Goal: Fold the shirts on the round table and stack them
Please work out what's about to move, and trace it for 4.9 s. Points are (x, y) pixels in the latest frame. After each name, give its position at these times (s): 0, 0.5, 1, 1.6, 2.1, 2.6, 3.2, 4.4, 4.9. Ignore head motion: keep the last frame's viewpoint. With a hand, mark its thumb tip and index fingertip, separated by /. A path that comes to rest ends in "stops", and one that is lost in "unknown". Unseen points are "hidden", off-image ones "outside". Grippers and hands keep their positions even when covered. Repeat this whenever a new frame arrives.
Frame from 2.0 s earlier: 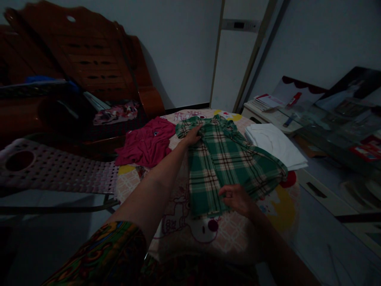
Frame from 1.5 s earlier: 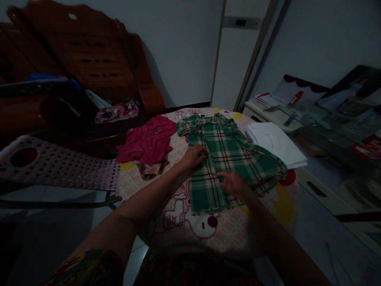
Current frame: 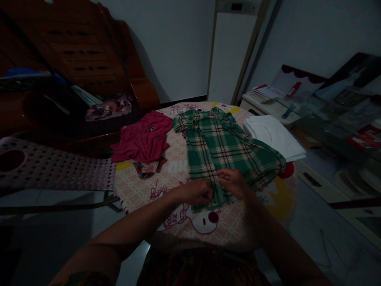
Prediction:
green plaid shirt: (225, 155) (224, 155) (224, 156) (223, 158) (227, 156) (227, 156) (224, 159) (213, 158) (211, 159)
left hand: (206, 203)/(207, 204) (209, 163)/(211, 158) (210, 137)/(209, 130) (219, 138)/(221, 132) (231, 131)/(231, 124) (228, 127)/(230, 122) (219, 121)/(219, 119) (187, 131)/(185, 129) (190, 131)/(186, 126)
right hand: (217, 179)/(214, 177) (214, 182)/(212, 184) (213, 181)/(211, 183) (273, 157)/(271, 150) (278, 166)/(282, 160) (282, 166)/(280, 165) (274, 164)/(275, 165) (228, 137)/(227, 135) unknown

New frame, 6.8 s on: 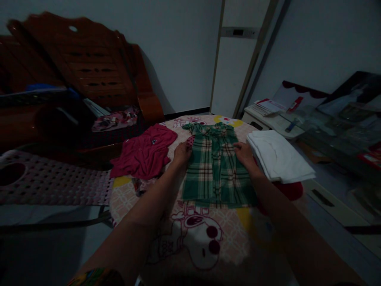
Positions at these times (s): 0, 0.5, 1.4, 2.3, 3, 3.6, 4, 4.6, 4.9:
left hand: (189, 151)/(189, 145) (191, 170)/(188, 169) (194, 180)/(192, 164) (195, 180)/(198, 179) (225, 199)/(229, 200) (226, 200)/(228, 201) stops
right hand: (235, 149)/(232, 146) (247, 182)/(251, 185) (249, 189)/(245, 184) unknown

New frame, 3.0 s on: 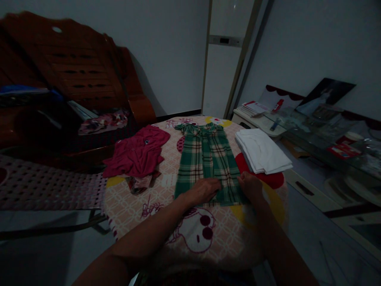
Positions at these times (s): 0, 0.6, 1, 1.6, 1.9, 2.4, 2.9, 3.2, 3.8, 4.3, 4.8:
left hand: (216, 192)/(220, 192) (217, 192)/(219, 194) (217, 192)/(219, 194) (217, 193)/(218, 195) (216, 193)/(218, 196) (216, 193)/(218, 196) (216, 193)/(218, 196) (217, 193)/(218, 197) (218, 192)/(220, 195) (217, 192)/(220, 193) (221, 199)/(222, 200)
right hand: (240, 177)/(242, 180) (241, 177)/(243, 181) (244, 177)/(243, 180) (242, 182)/(244, 187) (243, 180)/(245, 184) (230, 145)/(228, 147) (224, 137)/(226, 138) (227, 136)/(227, 137) (234, 153)/(235, 154) (242, 184)/(245, 189) (247, 182)/(250, 188)

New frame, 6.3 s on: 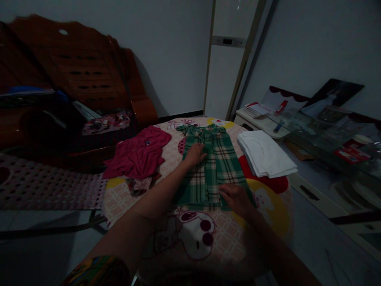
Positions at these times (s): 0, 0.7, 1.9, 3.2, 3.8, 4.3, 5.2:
green plaid shirt: (211, 163) (212, 163) (211, 163) (209, 148) (207, 156) (207, 170) (209, 181)
left hand: (205, 153)/(205, 146) (207, 146)/(206, 142) (203, 201)/(198, 198) (197, 170)/(201, 164) (188, 182)/(196, 186) (185, 205)/(193, 214) (204, 157)/(207, 151)
right hand: (221, 192)/(217, 192) (208, 199)/(205, 200) (236, 209)/(228, 200) (226, 167)/(220, 162) (224, 183)/(219, 183) (227, 209)/(222, 209) (221, 143)/(218, 142)

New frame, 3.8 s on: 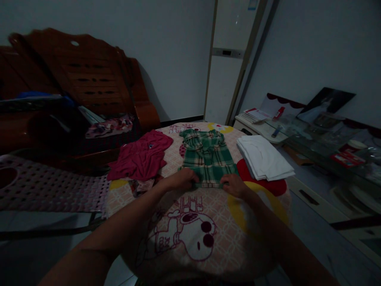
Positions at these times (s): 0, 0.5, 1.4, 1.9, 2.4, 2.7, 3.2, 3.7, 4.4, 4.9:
green plaid shirt: (208, 159) (208, 172) (209, 184) (209, 185) (210, 185) (209, 185) (210, 185) (209, 186) stops
left hand: (189, 184)/(197, 188) (186, 207)/(194, 215) (204, 160)/(208, 154) (205, 160)/(207, 154) (205, 160)/(208, 154) (205, 160)/(207, 155) (204, 160)/(208, 155) (204, 160)/(207, 154) (186, 137)/(185, 136) (190, 139)/(189, 136)
right hand: (224, 185)/(219, 186) (227, 210)/(222, 211) (221, 146)/(218, 145) (220, 148)/(219, 147) (230, 143)/(228, 144) (236, 148)/(237, 148) (221, 152)/(222, 152) (232, 144)/(233, 143) (225, 142)/(228, 143) (223, 140)/(225, 141)

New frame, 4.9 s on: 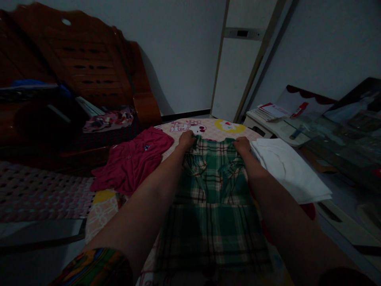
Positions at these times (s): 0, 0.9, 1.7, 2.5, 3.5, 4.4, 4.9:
left hand: (193, 139)/(193, 136) (180, 140)/(181, 135) (181, 146)/(182, 143) (216, 151)/(218, 152) (194, 140)/(198, 138) (202, 142)/(206, 142) (195, 140)/(197, 140)
right hand: (233, 142)/(234, 143) (223, 149)/(220, 149) (201, 175)/(203, 175) (209, 177)/(208, 179) (207, 179)/(210, 182) stops

